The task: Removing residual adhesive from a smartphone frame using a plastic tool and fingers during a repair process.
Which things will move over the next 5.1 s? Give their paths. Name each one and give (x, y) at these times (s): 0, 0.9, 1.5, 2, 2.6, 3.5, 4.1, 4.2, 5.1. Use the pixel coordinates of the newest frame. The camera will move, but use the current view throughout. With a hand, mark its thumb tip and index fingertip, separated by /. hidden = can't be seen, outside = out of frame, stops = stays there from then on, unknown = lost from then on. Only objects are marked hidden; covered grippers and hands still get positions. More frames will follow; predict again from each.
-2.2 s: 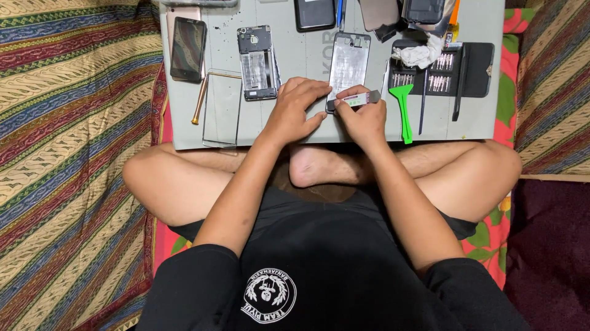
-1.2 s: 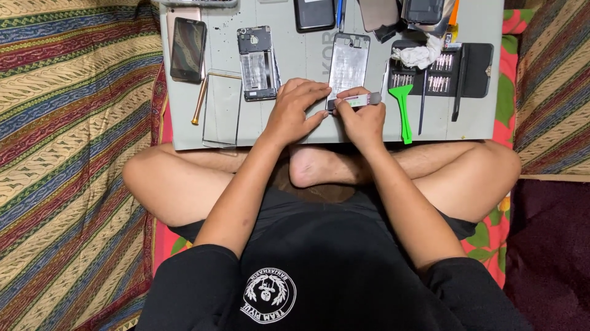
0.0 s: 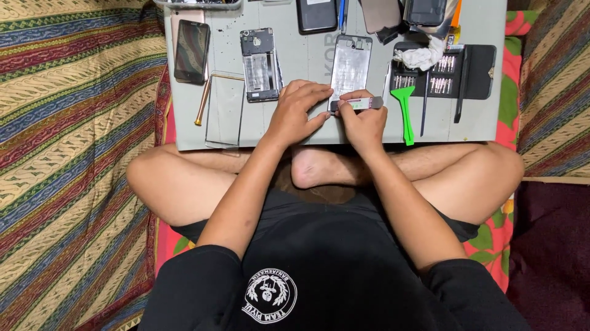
gray smartphone mid-frame: (350, 74) (350, 75) (348, 74) (360, 81) (356, 83) stops
flat metal pry tool with label: (360, 104) (358, 104) (378, 99) (387, 98) (383, 98) stops
left hand: (328, 116)/(331, 95) (328, 116)/(332, 95) (328, 109)/(321, 103) (328, 113)/(328, 106) (329, 119)/(331, 106) (332, 118)/(332, 110) (336, 107)/(331, 115) (337, 104)/(333, 117) (339, 111)/(330, 123)
right hand: (345, 105)/(341, 102) (344, 104)/(341, 100) (363, 93)/(364, 89) (369, 91)/(369, 87) (367, 91)/(367, 88) (366, 91)/(365, 88) (366, 91)/(366, 87) stops

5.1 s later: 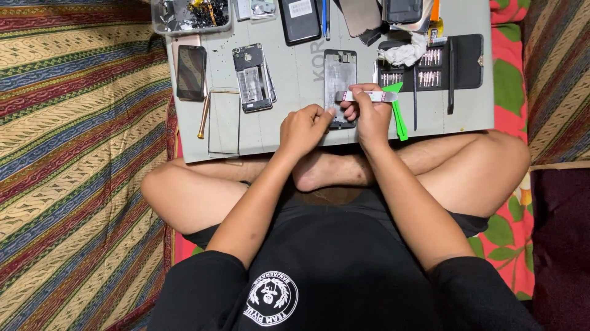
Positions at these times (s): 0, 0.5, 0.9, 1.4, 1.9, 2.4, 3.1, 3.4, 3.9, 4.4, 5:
gray smartphone mid-frame: (340, 89) (338, 85) (316, 58) (322, 89) (291, 74) (276, 80) (273, 81) (274, 82) (274, 82) (277, 80) (272, 79)
flat metal pry tool with label: (367, 96) (379, 99) (390, 93) (378, 92) (405, 67) (439, 60) (429, 111) stops
crumpled white tissue: (405, 53) (405, 53) (405, 53) (405, 53) (405, 53) (405, 53) (367, 75) (323, 111) (328, 115) (304, 109) (324, 106)
left hand: (328, 114)/(322, 126) (323, 115)/(320, 116) (312, 103)/(303, 101) (311, 122)/(300, 119) (278, 115)/(271, 101) (275, 120)/(275, 106) (257, 114)/(263, 107) (256, 113)/(263, 108) (259, 113)/(264, 108) (260, 112)/(264, 106) (254, 110)/(260, 106)
right hand: (358, 90)/(353, 89) (371, 90)/(365, 87) (392, 83)/(382, 73) (366, 89)/(373, 73) (399, 77)/(415, 42) (400, 60)/(426, 43) (373, 81)/(366, 77) (334, 125)/(317, 112) (326, 123)/(329, 121) (303, 105)/(300, 109) (331, 117)/(325, 112)

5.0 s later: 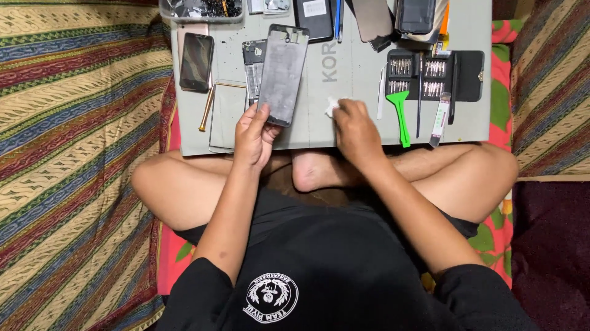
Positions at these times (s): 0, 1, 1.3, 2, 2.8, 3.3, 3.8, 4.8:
gray smartphone mid-frame: (283, 75) (281, 83) (280, 83) (276, 80) (276, 80) (265, 78) (255, 74) (230, 72)
crumpled white tissue: (333, 108) (305, 77) (364, 63) (296, 77) (317, 67) (302, 86) (312, 107) (281, 96)
left hand: (263, 106)/(268, 102) (264, 116)/(270, 108) (263, 115)/(269, 107) (260, 114)/(266, 107) (259, 116)/(267, 107) (254, 113)/(257, 107) (244, 110)/(248, 105) (229, 109)/(231, 99)
right hand: (339, 118)/(334, 113) (309, 74)/(304, 72) (370, 74)/(367, 62) (302, 72)/(295, 65) (335, 71)/(321, 61) (308, 81)/(305, 83) (325, 113)/(321, 111) (289, 99)/(280, 87)

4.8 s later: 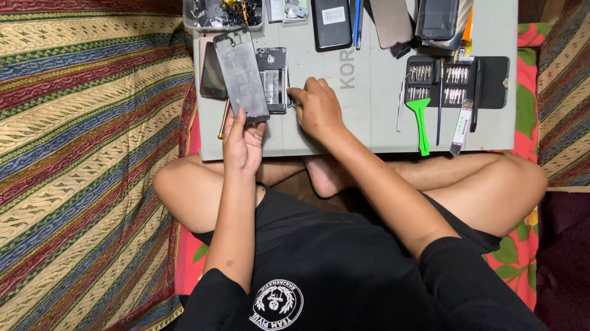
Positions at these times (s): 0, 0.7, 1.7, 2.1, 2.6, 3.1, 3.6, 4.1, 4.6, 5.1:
gray smartphone mid-frame: (242, 76) (267, 87) (336, 76) (329, 75) (336, 109) (335, 108) (335, 103) (333, 94) stops
crumpled white tissue: (291, 99) (299, 67) (384, 70) stops
green plastic scraper: (421, 123) (421, 123) (426, 106) (425, 102) (410, 100) (362, 114) (370, 115) (354, 118) (338, 114) (335, 112)
left hand: (240, 113)/(243, 102) (268, 128)/(264, 112) (308, 102)/(311, 91) (325, 114)/(312, 91) (337, 137)/(334, 125) (336, 148)/(333, 105) (335, 146)/(333, 112) (329, 134)/(312, 105) (326, 137)/(316, 110) (326, 134)/(315, 110)
right hand: (300, 103)/(291, 90) (305, 70)/(302, 68) (412, 108)/(431, 95) (414, 109)/(426, 94) (405, 105)/(402, 95) (361, 121)/(360, 112) (363, 120)/(368, 105) (355, 126)/(355, 116) (345, 118)/(343, 114) (345, 116)/(341, 111)

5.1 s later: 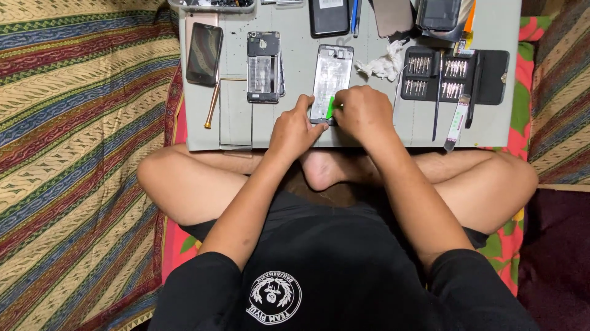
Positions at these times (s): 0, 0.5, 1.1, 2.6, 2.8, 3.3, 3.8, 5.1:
green plastic scraper: (333, 108) (333, 103) (333, 102) (334, 101) (332, 101) (318, 108) (324, 103) (321, 64)
right hand: (342, 111)/(338, 106) (342, 106)/(341, 101) (339, 107)/(343, 106) (340, 106)/(345, 101) (337, 104)/(341, 98) (324, 111)/(326, 108) (330, 107)/(333, 102) (324, 69)/(331, 61)

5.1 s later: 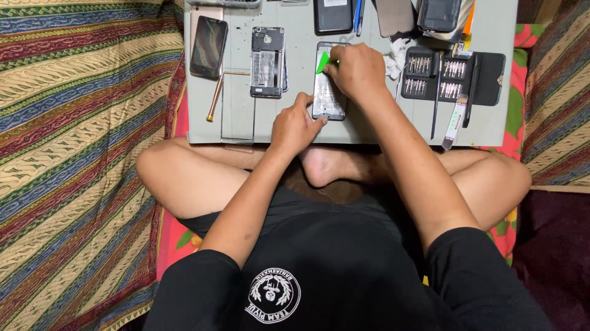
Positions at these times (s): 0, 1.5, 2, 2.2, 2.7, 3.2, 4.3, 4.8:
green plastic scraper: (325, 63) (333, 108) (335, 108) (340, 94) (352, 90) (358, 102) stops
left hand: (321, 121)/(308, 100) (324, 124)/(312, 102) (322, 120)/(311, 101) (321, 120)/(310, 101) (321, 121)/(310, 101) (321, 124)/(310, 105) (331, 127)/(317, 107) (323, 126)/(309, 108)
right hand: (329, 68)/(335, 60) (341, 113)/(344, 111) (353, 110)/(342, 90) (343, 103)/(333, 78) (356, 83)/(373, 60) (305, 169)/(300, 161) (318, 158)/(320, 159) (315, 158)/(316, 157)

